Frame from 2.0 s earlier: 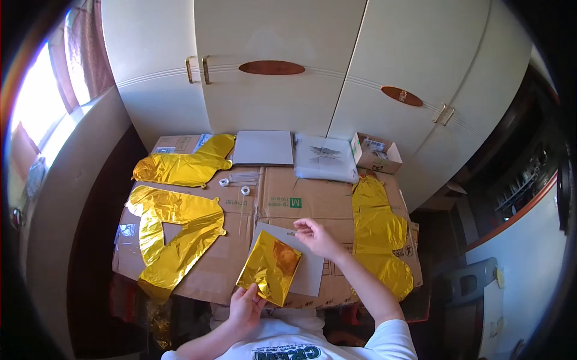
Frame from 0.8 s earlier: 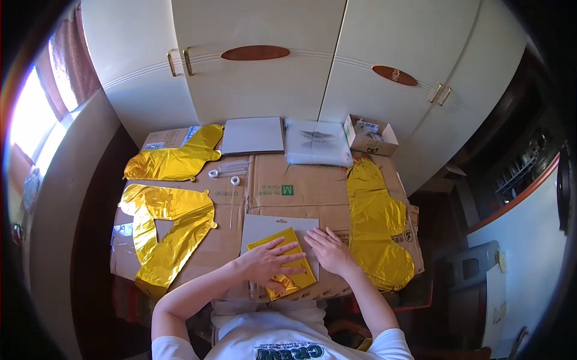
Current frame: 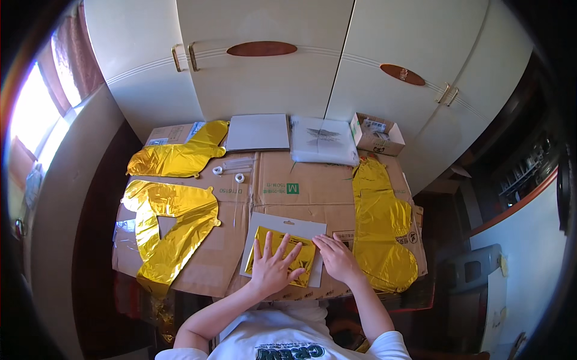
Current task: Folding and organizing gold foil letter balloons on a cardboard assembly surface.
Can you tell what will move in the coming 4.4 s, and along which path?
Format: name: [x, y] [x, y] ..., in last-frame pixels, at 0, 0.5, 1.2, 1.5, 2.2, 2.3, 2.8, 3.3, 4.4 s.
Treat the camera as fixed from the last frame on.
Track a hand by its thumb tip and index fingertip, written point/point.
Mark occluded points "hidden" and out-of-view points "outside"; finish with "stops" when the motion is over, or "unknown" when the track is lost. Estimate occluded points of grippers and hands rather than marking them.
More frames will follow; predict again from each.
left hand: [304, 270]/[300, 244] [295, 270]/[286, 239] [287, 272]/[282, 238] [288, 271]/[280, 236] [247, 255]/[255, 240] [247, 255]/[255, 241] [247, 251]/[255, 242] [254, 239]/[258, 225] [282, 271]/[270, 232]
right hand: [322, 252]/[316, 239] [299, 257]/[298, 240] [299, 257]/[302, 237] [283, 259]/[286, 237] stops

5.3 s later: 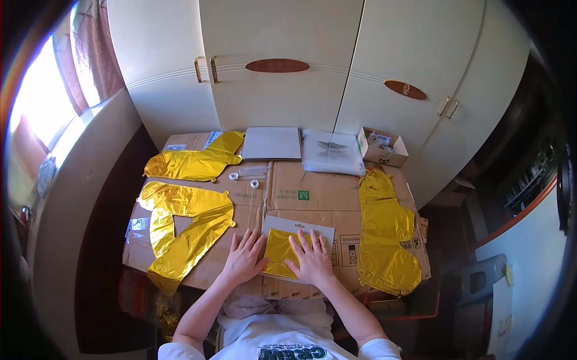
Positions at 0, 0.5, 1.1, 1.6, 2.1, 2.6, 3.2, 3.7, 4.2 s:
folded gold foil balloon: [294, 256] [292, 257] [285, 281] [265, 284] [261, 283] [250, 278] [262, 266] [276, 274] [274, 271]
white backing card with hang hole: [295, 250] [294, 251] [285, 275] [265, 278] [262, 276] [252, 271] [263, 261] [278, 269] [276, 267]
clear plastic bag with printed warning: hidden hidden hidden [333, 151] [331, 177] [326, 213] [319, 220] [309, 217] [297, 222]
left hand: [267, 259]/[262, 235] [272, 303]/[280, 293] [287, 309]/[295, 306] [264, 310]/[270, 305] [259, 304]/[264, 302] [251, 300]/[256, 298] [262, 290]/[267, 290] [274, 297]/[279, 297] [275, 294]/[280, 294]
right hand: [287, 261]/[293, 237] [293, 254]/[298, 229] [296, 267]/[298, 248] [339, 176]/[338, 168] [322, 208]/[323, 206] [310, 231]/[315, 221] [309, 239]/[309, 236] [296, 239]/[296, 238] [287, 249]/[288, 248]

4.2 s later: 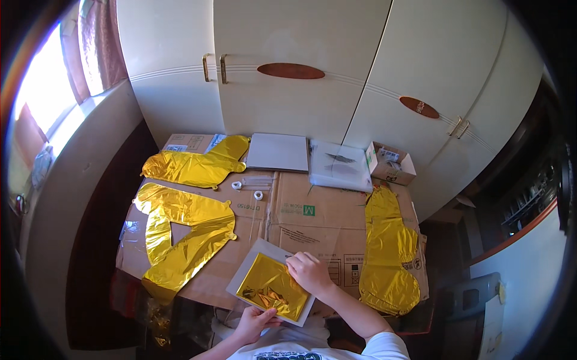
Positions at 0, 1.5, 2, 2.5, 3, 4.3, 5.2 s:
folded gold foil balloon: [274, 286] [274, 280] [274, 276] [279, 264] [281, 259] [271, 253] [291, 279]
white backing card with hang hole: [276, 282] [277, 276] [278, 270] [281, 259] [282, 255] [273, 246] [290, 274]
clear plastic bag with printed warning: [301, 238] [290, 238] [292, 236] [286, 250] [283, 251] [273, 245] [290, 275]
left hand: [273, 309]/[278, 309] [276, 302]/[282, 304] [277, 298]/[283, 298] [280, 288]/[286, 290] [282, 283]/[287, 288] [277, 278]/[283, 277] [278, 315]/[277, 305]
right hand: [289, 265]/[290, 264] [274, 259]/[275, 260] [293, 269]/[294, 270] [290, 282]/[291, 281] [287, 289]/[288, 286] [292, 291]/[289, 286] [310, 311]/[300, 312]

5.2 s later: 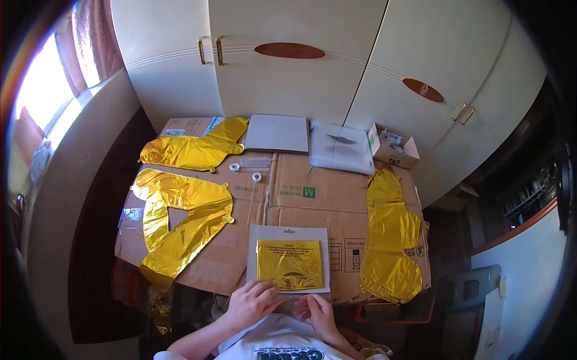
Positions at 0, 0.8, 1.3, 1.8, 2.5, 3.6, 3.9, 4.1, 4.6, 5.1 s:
folded gold foil balloon: [289, 264] [292, 265] [293, 261] [301, 262] [301, 260] stops
white backing card with hang hole: [288, 259] [292, 260] [293, 256] [301, 257] [301, 254] stops
clear plastic bag with printed warning: [288, 260] [292, 261] [292, 257] [300, 258] [301, 256] stops
left hand: [277, 302]/[275, 291] [278, 294]/[278, 282] [277, 290]/[280, 279] [282, 290]/[283, 281] [268, 280]/[268, 271] [268, 280]/[268, 277] [268, 281]/[269, 276] [281, 276]/[283, 262] [299, 256]/[291, 232] [300, 258]/[290, 234]
right hand: [309, 297]/[299, 299] [307, 299]/[300, 304] [295, 293]/[288, 296] [299, 298]/[288, 300] [326, 295]/[326, 294] [313, 294]/[321, 276] [316, 295]/[321, 278] [323, 283]/[327, 268] [303, 253]/[309, 231] [302, 255]/[308, 233]

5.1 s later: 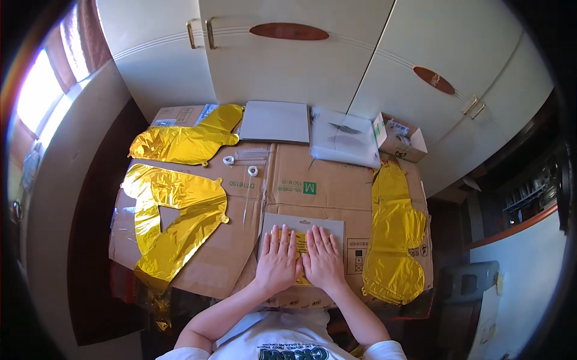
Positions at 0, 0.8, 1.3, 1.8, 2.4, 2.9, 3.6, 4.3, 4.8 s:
folded gold foil balloon: [301, 256] [301, 256] [302, 254] [300, 244] [300, 241] [299, 247] [299, 252] stops
white backing card with hang hole: [302, 250] [302, 250] [301, 248] [301, 239] [302, 236] [300, 242] stops
clear plastic bag with printed warning: [302, 252] [302, 252] [301, 249] [301, 240] [302, 238] [300, 243] stops
small white ribbon roll: [252, 170] [261, 202] [282, 293] [293, 275] hidden hidden hidden hidden hidden
left hand: [301, 258]/[291, 233] [262, 207]/[259, 206] [281, 298]/[282, 294] [290, 280]/[295, 271] [311, 292]/[297, 267] [301, 299]/[290, 282] [297, 250]/[296, 229] [278, 226]/[277, 218] [243, 165]/[243, 160]
right hand: [303, 254]/[310, 231] [311, 282]/[309, 275] [310, 280]/[308, 273] [314, 266]/[314, 263] [313, 263]/[313, 261] [308, 274]/[308, 272] [303, 252]/[310, 231] [291, 265]/[301, 235] unknown

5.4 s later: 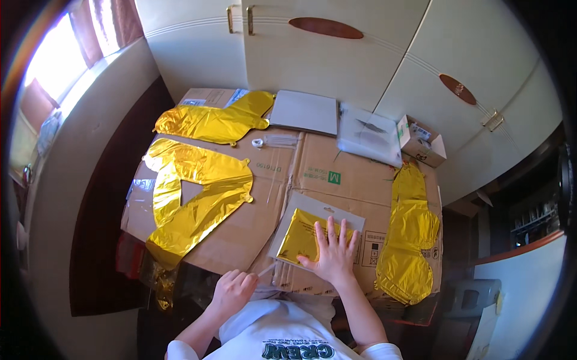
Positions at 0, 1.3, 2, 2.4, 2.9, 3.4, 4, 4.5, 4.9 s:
clear plastic straw: [263, 272] [276, 246] [283, 232] stops
left hand: [256, 282]/[254, 279] [269, 268]/[270, 265] [273, 262]/[272, 257] [273, 261]/[273, 256] [295, 272]/[292, 248] [321, 279]/[307, 237] [317, 273]/[300, 232] [268, 270]/[268, 265] [269, 270]/[267, 265]

